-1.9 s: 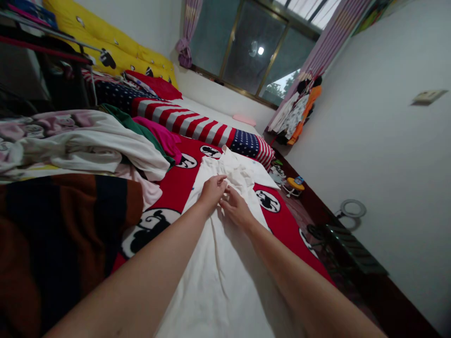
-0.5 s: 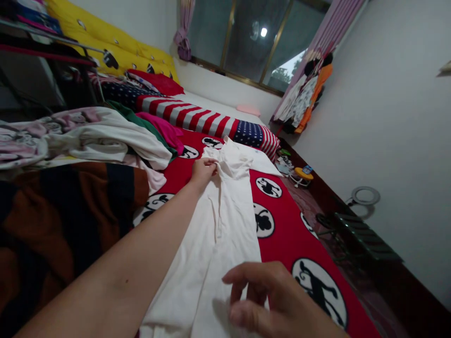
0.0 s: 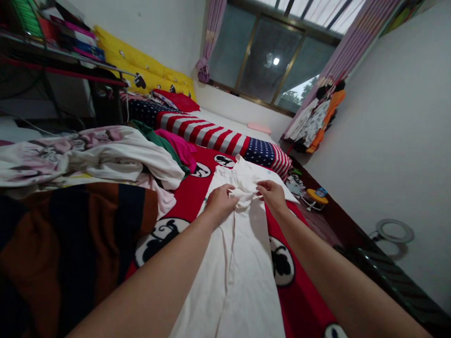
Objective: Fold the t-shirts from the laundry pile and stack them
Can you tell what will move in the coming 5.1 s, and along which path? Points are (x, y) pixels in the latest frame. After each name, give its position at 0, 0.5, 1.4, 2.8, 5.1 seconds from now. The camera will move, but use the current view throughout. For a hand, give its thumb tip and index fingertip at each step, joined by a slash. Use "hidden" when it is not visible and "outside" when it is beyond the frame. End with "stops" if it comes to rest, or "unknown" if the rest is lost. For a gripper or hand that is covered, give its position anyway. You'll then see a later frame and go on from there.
white Popeye t-shirt: (236, 249) (235, 245) (235, 246) (226, 288) outside
left hand: (237, 198)/(234, 189) (236, 196)/(236, 185) (237, 187)/(238, 190) (222, 206)/(231, 196) outside
right hand: (257, 186)/(256, 185) (249, 176)/(249, 176) (246, 193)/(242, 189) (273, 291)/(266, 271) outside

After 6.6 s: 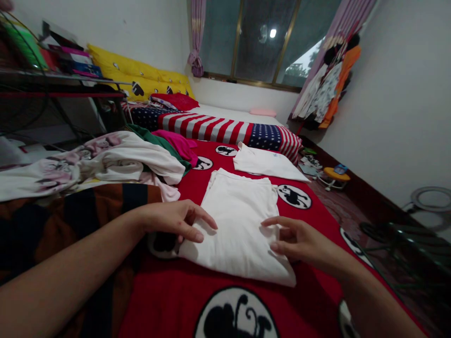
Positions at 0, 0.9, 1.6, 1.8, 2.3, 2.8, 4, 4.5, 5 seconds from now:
white Popeye t-shirt: (240, 228) (238, 230) (244, 233) (243, 233) (241, 229) (238, 225) (266, 139) (263, 186) (264, 185)
left hand: (204, 243)/(216, 231) (220, 189)/(216, 178) (256, 204)/(250, 187) (254, 200)/(249, 185) (235, 189)/(229, 176) (218, 182)/(217, 173) (204, 178)/(205, 174) (206, 176)/(207, 173) (237, 183)/(242, 183)
right hand: (268, 243)/(262, 230) (273, 218)/(270, 214) (275, 216)/(270, 211) (264, 209)/(260, 193) (259, 203)/(265, 188) (268, 245)/(269, 221) (313, 113)/(301, 121) (297, 191)/(306, 188) (286, 198)/(284, 194)

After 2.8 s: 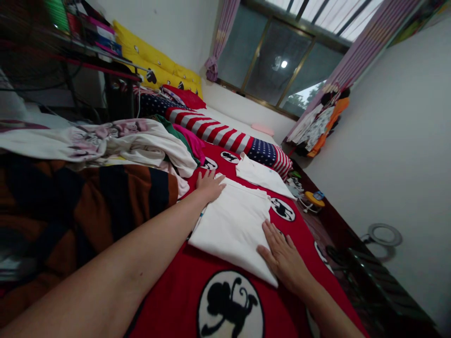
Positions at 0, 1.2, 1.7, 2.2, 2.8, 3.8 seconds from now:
white Popeye t-shirt: (234, 223) (271, 156) (258, 194) (261, 194) (262, 195) (258, 198)
left hand: (222, 182)/(221, 175) (210, 176)/(210, 173) (212, 175)/(212, 173) (240, 187)/(243, 188) (243, 190)/(248, 189) (240, 187)/(235, 184)
right hand: (258, 243)/(261, 224) (312, 145)/(301, 148) (286, 204)/(293, 203) (277, 208)/(275, 204) stops

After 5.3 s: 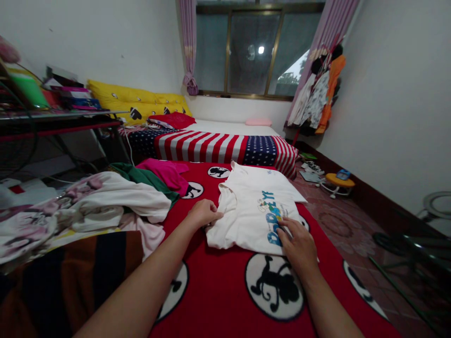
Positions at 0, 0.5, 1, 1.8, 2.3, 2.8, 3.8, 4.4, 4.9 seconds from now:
white Popeye t-shirt: (252, 220) (251, 221) (249, 218) (258, 217) (231, 160) (266, 185) stops
brown and navy striped shirt: (70, 277) (70, 277) (70, 277) (70, 277) (70, 277) (70, 277) (70, 277) outside outside
left hand: (220, 215)/(215, 215) (224, 192)/(225, 189) (227, 208)/(228, 197) (212, 212)/(211, 204) (211, 213)/(211, 203) (211, 213)/(211, 203) (213, 225)/(211, 210) (108, 255)/(125, 235) (93, 247)/(100, 240)
right hand: (279, 229)/(278, 223) (280, 229)/(278, 223) (280, 228)/(278, 223) (292, 220)/(302, 211) (247, 125)/(247, 111) (296, 168)/(304, 156) (214, 274)/(212, 257) (217, 274)/(212, 263) (216, 272)/(212, 261)

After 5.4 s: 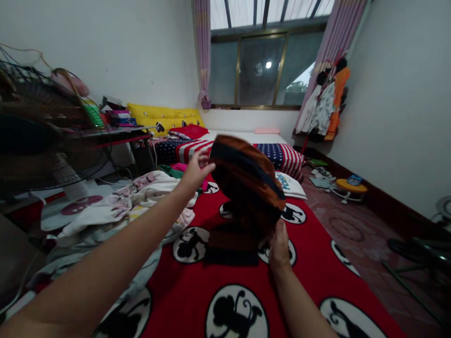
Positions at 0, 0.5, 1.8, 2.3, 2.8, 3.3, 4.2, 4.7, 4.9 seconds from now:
brown and navy striped shirt: (245, 192) (250, 225) (225, 249) (229, 245) (234, 235) (229, 236) (230, 265) (229, 266) (228, 270)
left hand: (214, 165)/(209, 154) (232, 243)/(236, 227) (215, 234)/(226, 223) (194, 202)/(191, 201) (170, 188)/(166, 188) (214, 254)/(227, 232) (210, 228)/(213, 229) (201, 236)/(210, 232) (195, 243)/(201, 242)
right hand: (278, 220)/(272, 212) (264, 221)/(273, 216) (253, 225)/(255, 223) (284, 219)/(282, 220) unknown

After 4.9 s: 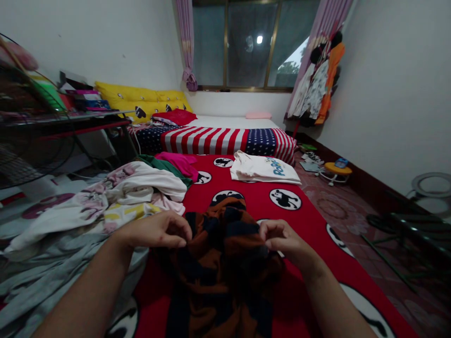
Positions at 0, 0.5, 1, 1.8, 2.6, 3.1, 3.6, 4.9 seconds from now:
brown and navy striped shirt: (224, 263) (213, 268) (209, 262) (212, 261) (208, 245) (228, 229) (228, 227) (221, 263)
left hand: (184, 243)/(192, 241) (217, 221)/(214, 206) (186, 195)/(185, 188) (177, 194)/(175, 187) (189, 214)/(187, 201) (187, 217)/(185, 218) (194, 270)/(207, 233) (199, 224)/(205, 214)
right hand: (262, 244)/(261, 242) (243, 309)/(230, 277) (259, 274)/(247, 232) (263, 226)/(261, 221) (241, 233)/(248, 243) (306, 204)/(308, 203) (258, 249)/(257, 231) (260, 223)/(259, 215)

